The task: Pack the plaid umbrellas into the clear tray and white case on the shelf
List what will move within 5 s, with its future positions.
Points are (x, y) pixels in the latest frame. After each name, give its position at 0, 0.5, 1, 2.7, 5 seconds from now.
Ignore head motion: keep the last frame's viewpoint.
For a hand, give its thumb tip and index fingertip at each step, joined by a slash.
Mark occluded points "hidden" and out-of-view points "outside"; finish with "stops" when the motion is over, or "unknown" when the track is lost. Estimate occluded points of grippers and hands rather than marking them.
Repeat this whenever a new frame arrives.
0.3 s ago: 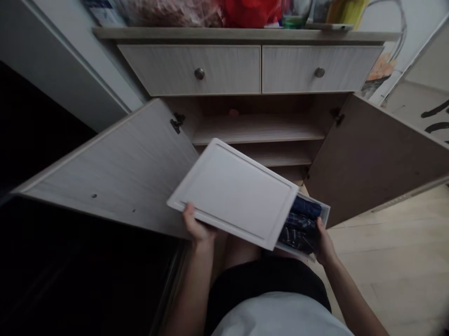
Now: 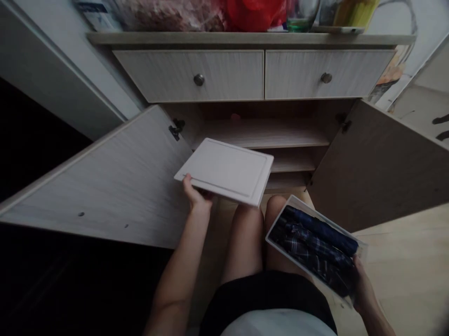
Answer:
white plastic case: (226, 172) (225, 129) (218, 127) stops
clear plastic tray: (314, 248) (301, 235) (289, 217) hidden (260, 211)
navy blue folded umbrella: (323, 231) (310, 219) (297, 204) hidden hidden
dark plaid folded umbrella: (307, 261) (295, 252) (281, 237) hidden (308, 133)
blue-black plaid folded umbrella: (316, 245) (303, 236) (290, 222) hidden (312, 126)
left hand: (187, 172)/(199, 167) (209, 111)/(224, 113) (231, 151)/(235, 153) unknown
right hand: (350, 253)/(339, 252) (331, 243)/(316, 242) (320, 225)/(307, 223) unknown

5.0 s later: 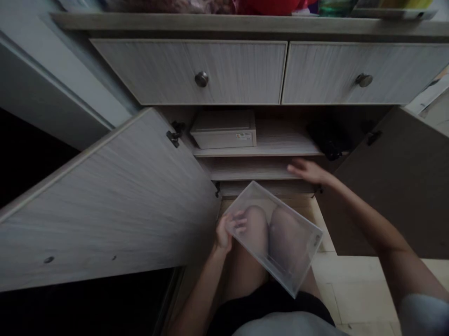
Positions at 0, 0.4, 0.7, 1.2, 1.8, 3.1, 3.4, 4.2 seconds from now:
left cabinet door: (119, 205) (119, 205) (119, 205) (119, 205) (119, 205) (121, 210) (158, 194) (222, 149)
right cabinet door: (396, 185) (396, 185) (396, 185) (396, 185) (396, 185) hidden (382, 186) (324, 157)
white plastic case: (224, 131) (224, 131) (224, 131) (231, 129) (232, 135) (246, 141) (246, 141) hidden
clear plastic tray: (272, 237) (289, 162) (288, 137) (283, 133) (287, 131) (287, 139) (287, 139) hidden
left hand: (229, 212)/(237, 209) (241, 183)/(238, 173) (227, 178)/(224, 172) (242, 132)/(236, 128) (219, 146)/(226, 137) outside/(60, 275) (143, 268)/(143, 237) (270, 149)/(269, 152)
right hand: (296, 159)/(300, 151) (306, 165)/(300, 165) (301, 117)/(299, 127) (284, 138)/(288, 138) (287, 139)/(291, 142) unknown

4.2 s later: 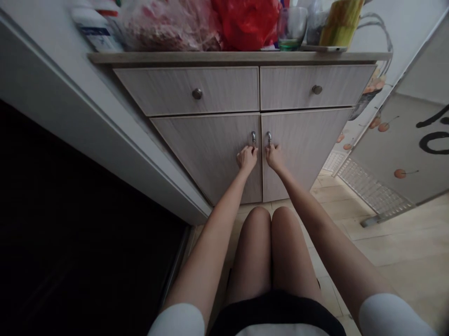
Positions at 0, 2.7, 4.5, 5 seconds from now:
left cabinet door: (214, 154) (215, 154) (146, 195) (126, 201)
right cabinet door: (300, 151) (301, 151) (372, 172) (370, 172)
left hand: (256, 149)/(255, 152) (255, 141)/(255, 139) (74, 221)/(109, 214) (35, 241)/(91, 208)
right hand: (267, 148)/(268, 149) (267, 138)/(265, 138) (435, 184)/(406, 183) (442, 179)/(412, 176)

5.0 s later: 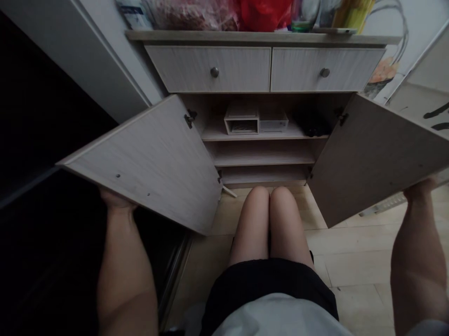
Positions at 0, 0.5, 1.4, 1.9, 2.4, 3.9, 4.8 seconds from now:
clear plastic tray: (273, 119) (273, 119) (273, 121) (281, 137) (266, 193) hidden (265, 194)
dark plaid folded umbrella: (308, 123) (308, 123) (308, 123) (308, 123) (308, 123) (265, 180) (263, 179)
left hand: (96, 173)/(128, 160) (117, 224)/(134, 219) (223, 212)/(228, 217) (229, 185)/(230, 183) (230, 201)/(238, 199) unknown
right hand: (432, 159)/(406, 158) (392, 153)/(382, 140) (280, 122)/(279, 121) (304, 151)/(303, 155) (304, 190)/(296, 194) (288, 183)/(279, 176) (281, 162)/(283, 155)

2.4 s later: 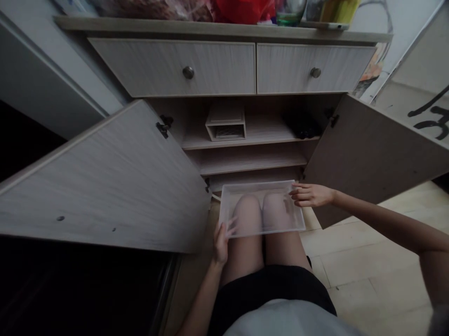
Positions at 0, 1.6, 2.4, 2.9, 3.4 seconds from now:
dark plaid folded umbrella: (297, 125) (260, 196) (257, 192) stops
blue-black plaid folded umbrella: (307, 123) (307, 123) (307, 123) (302, 122) (298, 130)
right hand: (302, 202)/(294, 207) (285, 198)/(275, 190) (275, 172)/(276, 163) (297, 131)/(305, 129) (303, 133)/(305, 130)

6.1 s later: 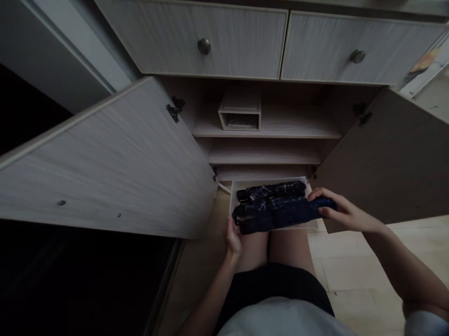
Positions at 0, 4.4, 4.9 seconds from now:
white plastic case: (240, 111) (245, 142) (254, 166)
clear plastic tray: (272, 204) (305, 198) (306, 200)
navy blue folded umbrella: (282, 216) (299, 209) (301, 213)
dark plaid folded umbrella: (271, 191) (315, 186) (317, 189)
blue-black plaid folded umbrella: (265, 204) (307, 198) (311, 203)
left hand: (227, 214)/(236, 206) (250, 163)/(252, 167) (265, 188)/(263, 185)
right hand: (319, 208)/(310, 203) (340, 212)/(328, 204) (332, 202)/(321, 195)

